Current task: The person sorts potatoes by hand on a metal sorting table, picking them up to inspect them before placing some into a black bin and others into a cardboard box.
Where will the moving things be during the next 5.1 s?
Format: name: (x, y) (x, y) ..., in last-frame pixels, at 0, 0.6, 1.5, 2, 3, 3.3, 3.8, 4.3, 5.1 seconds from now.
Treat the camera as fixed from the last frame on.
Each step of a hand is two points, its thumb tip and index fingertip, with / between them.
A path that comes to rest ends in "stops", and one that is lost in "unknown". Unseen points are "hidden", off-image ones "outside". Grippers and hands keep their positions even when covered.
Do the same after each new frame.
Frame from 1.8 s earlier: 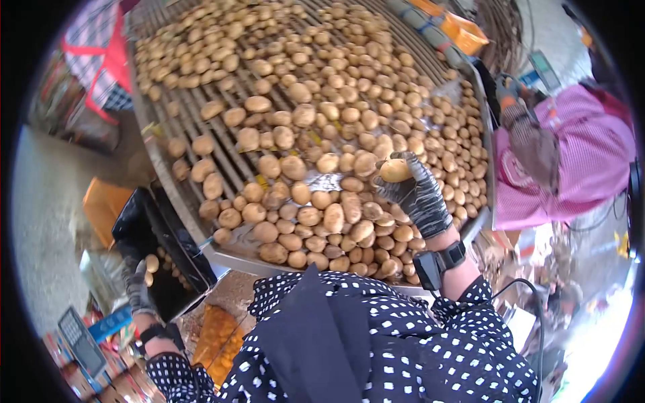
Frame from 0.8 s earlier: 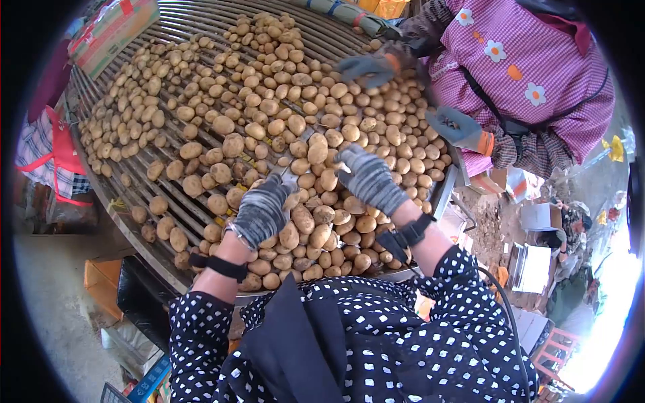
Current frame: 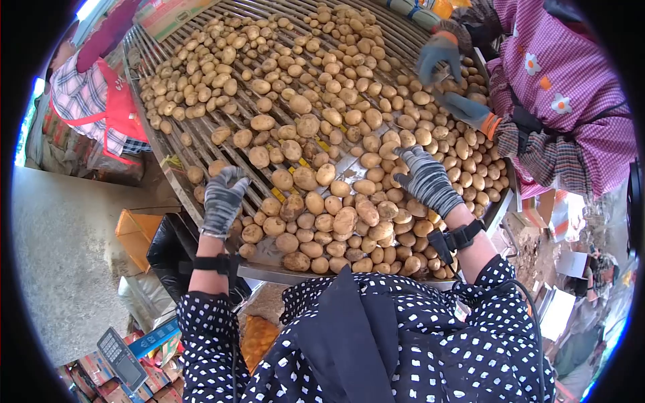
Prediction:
large potato: hidden hidden (334, 206) (183, 276) hidden hidden hidden hidden hidden
left hand: (246, 181)/(239, 170) (268, 161)/(279, 158) (333, 215)/(327, 184) (176, 275)/(160, 265) (319, 168)/(318, 145) (323, 200)/(320, 177) (307, 196)/(305, 175) (329, 229)/(339, 212) (372, 198)/(371, 179)
right hand: (398, 177)/(399, 151) (434, 184)/(436, 164) (328, 169)/(320, 164) (390, 157)/(393, 139) (442, 216)/(447, 189) (436, 216)/(429, 197) (381, 225)/(377, 205) (391, 235)/(393, 214) (373, 194)/(379, 188)

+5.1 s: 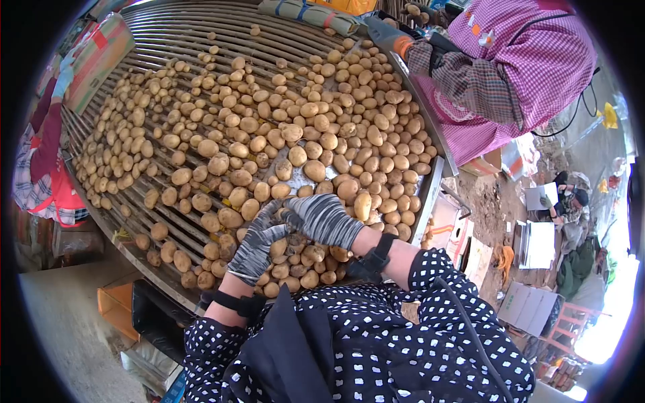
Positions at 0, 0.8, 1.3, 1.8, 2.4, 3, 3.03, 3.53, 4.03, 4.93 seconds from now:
handful of round potatoes: hidden (245, 225) (261, 213) (269, 218) (266, 219) (266, 222) (264, 223) (226, 235) (218, 244) (221, 240)
round potato: hidden (295, 156) (305, 184) hidden hidden hidden hidden hidden hidden hidden
left hand: (287, 224)/(285, 203) (231, 208)/(249, 205) (247, 203)/(270, 189) (272, 215)/(278, 196) (253, 199)/(268, 200) (255, 209)/(268, 204) (251, 206)/(267, 203) (205, 215)/(225, 209) (222, 236)/(224, 220) (189, 227)/(231, 206)
right hand: (289, 217)/(296, 208) (315, 174)/(310, 162) (302, 194)/(307, 171) (345, 133)/(361, 115) (389, 177)/(391, 167) (311, 143)/(315, 126) (301, 142)/(304, 124) (311, 208)/(302, 185) (293, 151)/(281, 134) (278, 213)/(277, 181)

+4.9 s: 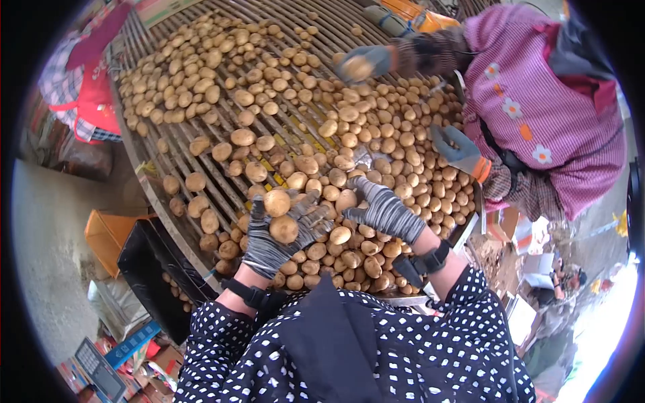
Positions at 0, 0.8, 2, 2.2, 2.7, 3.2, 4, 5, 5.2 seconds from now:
handful of round potatoes: (281, 219) (157, 294) hidden hidden hidden hidden hidden hidden hidden
brown potato: hidden hidden (262, 244) (272, 246) (199, 281) (231, 260) hidden hidden hidden
round potato: hidden hidden (291, 203) (278, 219) (192, 256) (221, 233) hidden hidden hidden
large oval potato: hidden hidden hidden hidden hidden hidden hidden (320, 223) (333, 229)
left hand: (253, 193)/(302, 189) (143, 290)/(152, 282) (265, 232)/(269, 222) (275, 241)/(279, 219) (177, 268)/(188, 246) (205, 240)/(235, 223) (215, 250)/(209, 233) (317, 217)/(322, 207) (335, 219)/(335, 211)
right hand: (345, 214)/(351, 184) (300, 185)/(298, 171) (282, 214)/(284, 184) (267, 230)/(268, 205) (200, 218)/(189, 210) (245, 225)/(241, 194) (383, 234)/(403, 204) (367, 221)/(364, 201) (425, 186)/(429, 169)

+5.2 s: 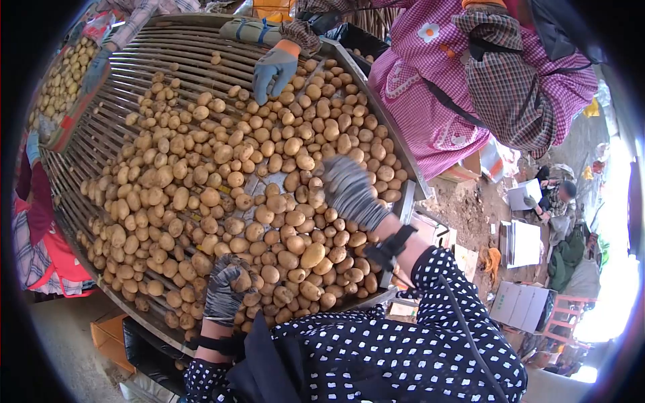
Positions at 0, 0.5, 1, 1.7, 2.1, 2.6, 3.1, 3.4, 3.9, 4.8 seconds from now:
large oval potato: (240, 280) (238, 273) (246, 278) (250, 277) (265, 276) (289, 272) (266, 279) (241, 292) (170, 366) hidden
pair of potatoes: hidden hidden hidden hidden hidden hidden (357, 174) (268, 242) (166, 345) hidden
left hand: (235, 272)/(238, 261) (225, 255)/(233, 254) (239, 260)/(242, 255) (239, 245)/(250, 259) (256, 249)/(265, 240) (291, 249)/(299, 235) (250, 249)/(273, 239) (201, 263)/(239, 247) (144, 349)/(155, 330) (205, 327)/(199, 303)
right hand: (321, 190)/(320, 169) (303, 231)/(299, 220) (297, 196)/(304, 166) (335, 231)/(340, 211) (345, 183)/(346, 172) (375, 165)/(374, 147) (363, 168)/(359, 150) (273, 246)/(269, 213) (203, 310)/(194, 276) (295, 240)/(296, 209)

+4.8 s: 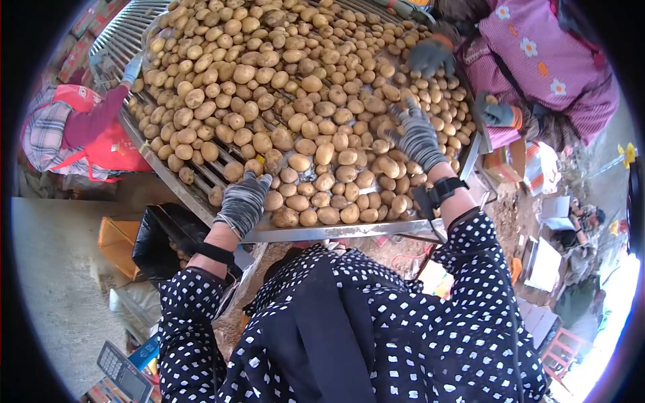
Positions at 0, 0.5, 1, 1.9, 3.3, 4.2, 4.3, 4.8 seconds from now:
left hand: (257, 207)/(263, 178) (274, 218)/(267, 184) (266, 220)/(261, 191) (257, 195)/(247, 174) (216, 155)/(241, 147) (297, 136)/(298, 113) (299, 135)/(299, 110) (299, 118)/(297, 101)
right hand: (388, 132)/(396, 107) (414, 188)/(414, 164) (409, 132)/(405, 116) (342, 165)/(326, 148) (342, 129)/(330, 110) (397, 150)/(395, 134) (398, 135)/(396, 121) (341, 94)/(337, 92)

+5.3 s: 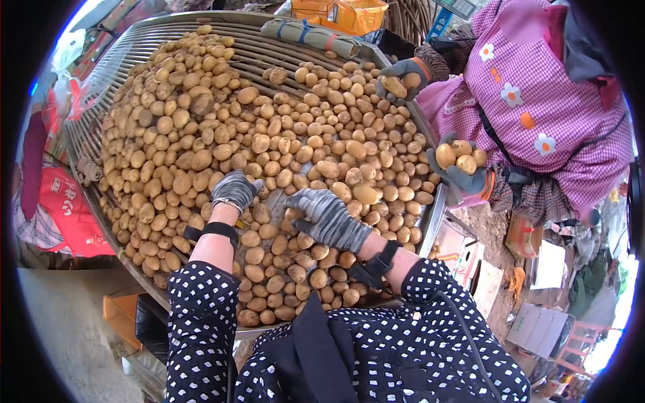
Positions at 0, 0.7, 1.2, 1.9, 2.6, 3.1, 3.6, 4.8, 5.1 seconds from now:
large yellowish potato: hidden (266, 257) (256, 279) (229, 261) hidden hidden hidden hidden hidden
pale potato: hidden (259, 289) (252, 313) (242, 305) (207, 304) (186, 355) hidden hidden hidden
pair of smooth potatoes: hidden hidden hidden hidden hidden hidden (279, 250) (395, 340) (389, 353)
left hand: (261, 184)/(240, 179) (263, 281)/(266, 233) (248, 295)/(254, 268) (214, 282)/(234, 271) (208, 302)/(205, 283) (178, 354)/(175, 344) (194, 315)/(188, 302) outside outside
right hand: (296, 221)/(287, 203) (309, 225)/(303, 214) (265, 286)/(264, 258) (229, 269)/(227, 250) (254, 175)/(249, 164) (264, 180)/(249, 172) (276, 232)/(266, 227) (414, 335)/(406, 326) (406, 351)/(399, 344)

